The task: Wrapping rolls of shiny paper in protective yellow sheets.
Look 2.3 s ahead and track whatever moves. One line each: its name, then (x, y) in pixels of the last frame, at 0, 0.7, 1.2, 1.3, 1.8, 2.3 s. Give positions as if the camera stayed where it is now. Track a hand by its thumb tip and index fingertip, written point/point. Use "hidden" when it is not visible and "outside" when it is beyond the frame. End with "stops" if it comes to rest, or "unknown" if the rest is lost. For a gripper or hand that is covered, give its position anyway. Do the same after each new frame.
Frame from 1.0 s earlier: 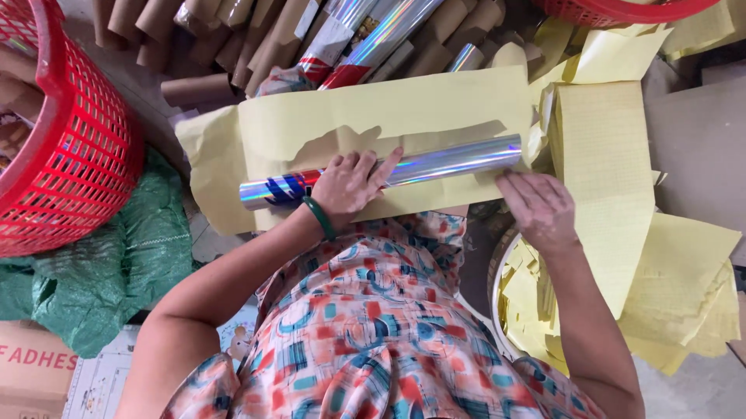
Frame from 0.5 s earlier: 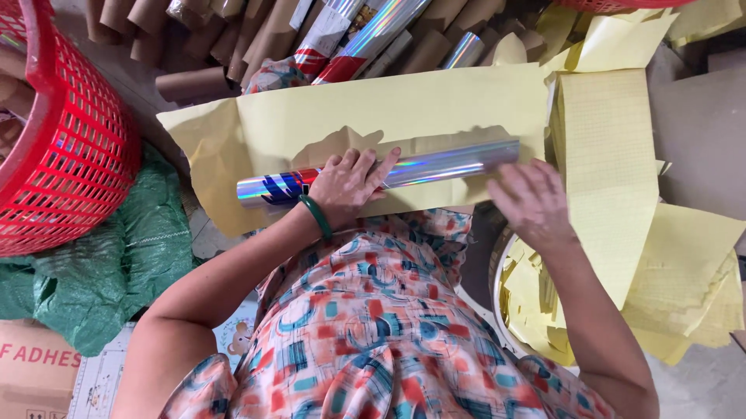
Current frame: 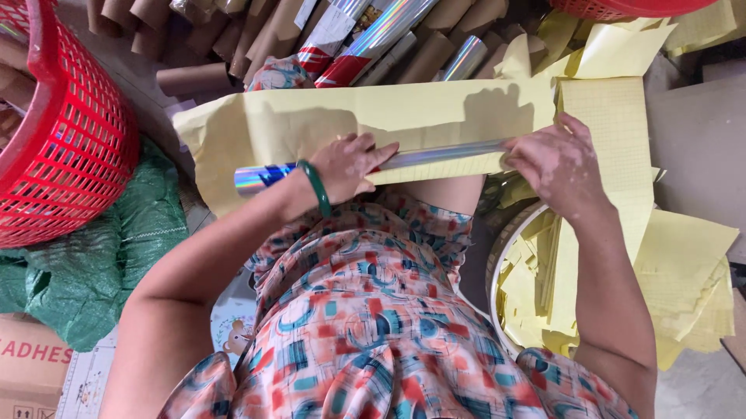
holographic silver paper roll with blue and red label: (375, 163) (389, 153) hidden hidden hidden hidden
long yellow protective sheet: (373, 134) (382, 134) (397, 129) (406, 128) (398, 145) (395, 142)
left hand: (374, 190)/(395, 143) (276, 170)/(290, 139) (359, 154)/(372, 114) (342, 150)/(367, 114) (340, 179)/(341, 130) (353, 175)/(354, 124)
right hand: (508, 162)/(511, 154) (458, 170)/(446, 142) (462, 167)/(467, 139) (460, 171)/(464, 140) (459, 184)/(461, 146) (460, 168)/(463, 129)

